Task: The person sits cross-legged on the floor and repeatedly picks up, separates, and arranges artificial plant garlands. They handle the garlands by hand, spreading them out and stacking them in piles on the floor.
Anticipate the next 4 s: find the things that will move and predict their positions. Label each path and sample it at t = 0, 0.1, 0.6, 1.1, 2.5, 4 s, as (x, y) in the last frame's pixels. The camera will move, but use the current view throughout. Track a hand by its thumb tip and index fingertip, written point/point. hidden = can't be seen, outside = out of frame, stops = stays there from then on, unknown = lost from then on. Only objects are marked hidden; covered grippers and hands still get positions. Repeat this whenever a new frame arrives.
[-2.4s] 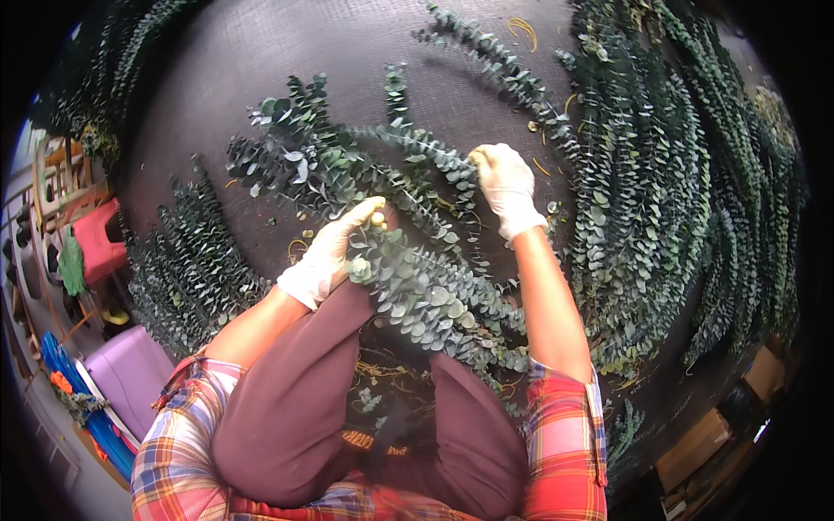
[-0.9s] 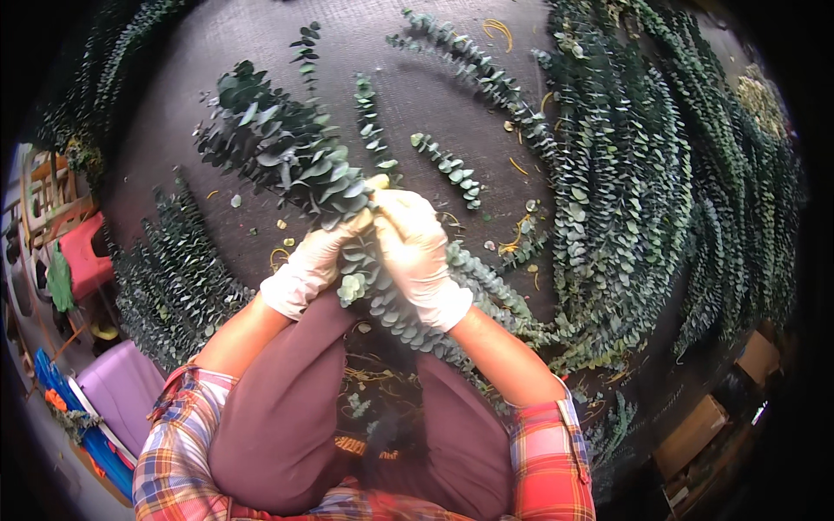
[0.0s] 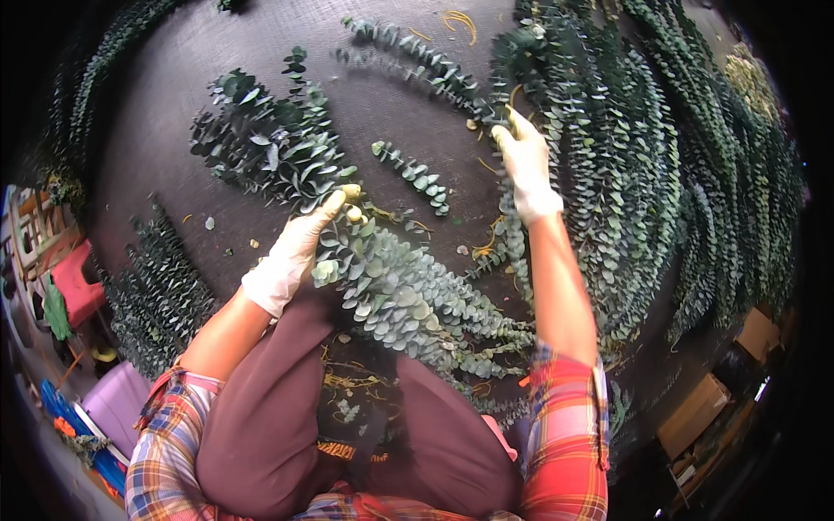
eucalyptus garland stem: (506, 150) (475, 143) (349, 199) hidden hidden hidden
eucalyptus garland stem: (474, 102) (474, 102) (474, 102) (474, 102) (430, 139) hidden
eucalyptus garland stem: hidden hidden (433, 85) (433, 85) (433, 85) (405, 120)
left hand: (338, 195)/(355, 193) (337, 194)/(353, 191) (343, 221)/(365, 197) (350, 218)/(368, 189) (332, 191)/(353, 180) (337, 201)/(354, 205)
right hand: (495, 134)/(499, 112) (471, 160)/(473, 129) (367, 236)/(349, 203) (383, 247)/(369, 222) (455, 181)/(453, 144) (416, 142)/(407, 103)

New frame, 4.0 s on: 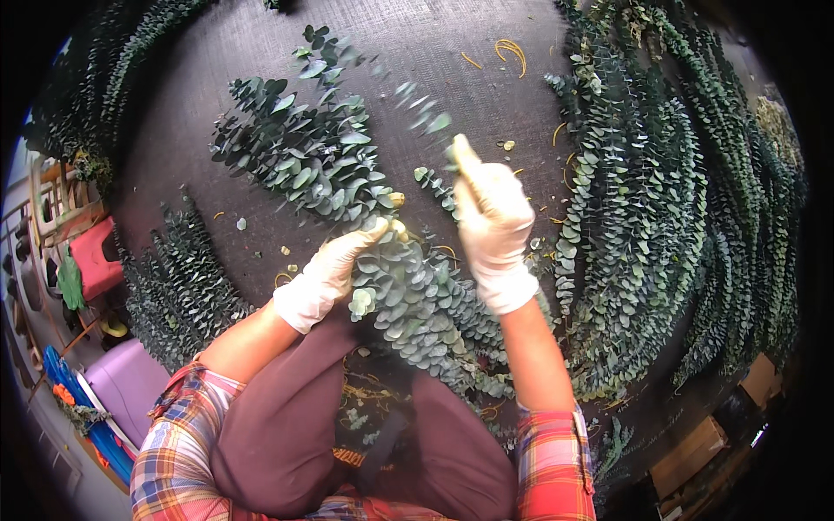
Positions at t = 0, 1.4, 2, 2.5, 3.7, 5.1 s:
eucalyptus garland stem: hidden hidden (506, 206) (414, 210) hidden hidden
eucalyptus garland stem: hidden hidden hidden hidden (589, 141) (394, 241)
left hand: (378, 223)/(394, 228) (366, 217)/(394, 204) (374, 207)/(393, 195) (398, 235)/(415, 209) (384, 234)/(390, 199) (371, 247)/(388, 201)
right hand: (463, 177)/(461, 139) (544, 149)/(581, 129) (518, 237)/(520, 203) (457, 255)/(436, 213) (582, 137)/(606, 120) (479, 270)/(470, 234)

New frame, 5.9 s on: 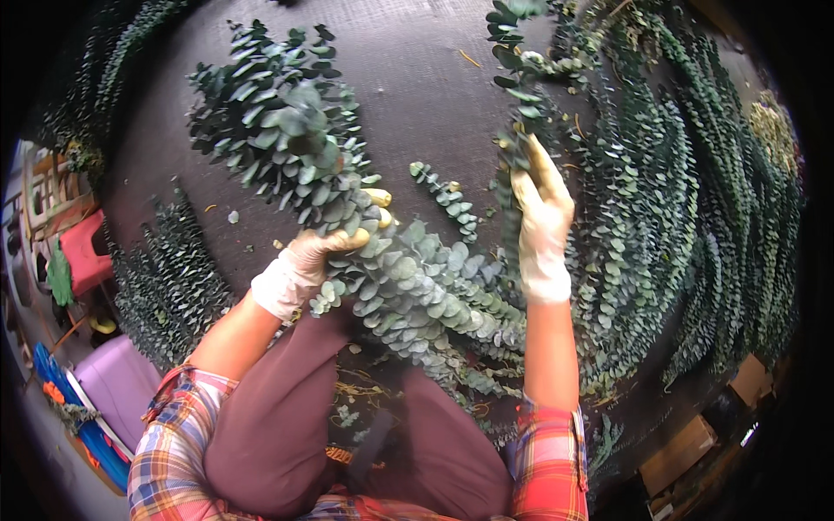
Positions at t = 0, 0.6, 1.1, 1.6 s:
eucalyptus garland stem: (519, 150) (417, 200) (382, 203) hidden
left hand: (367, 237)/(382, 198) (373, 275)/(384, 257) (365, 272)/(376, 219) (368, 234)/(383, 191)
right hand: (516, 169)/(529, 134) (456, 240)/(407, 208) (408, 239)/(385, 203) (422, 210)/(445, 173)

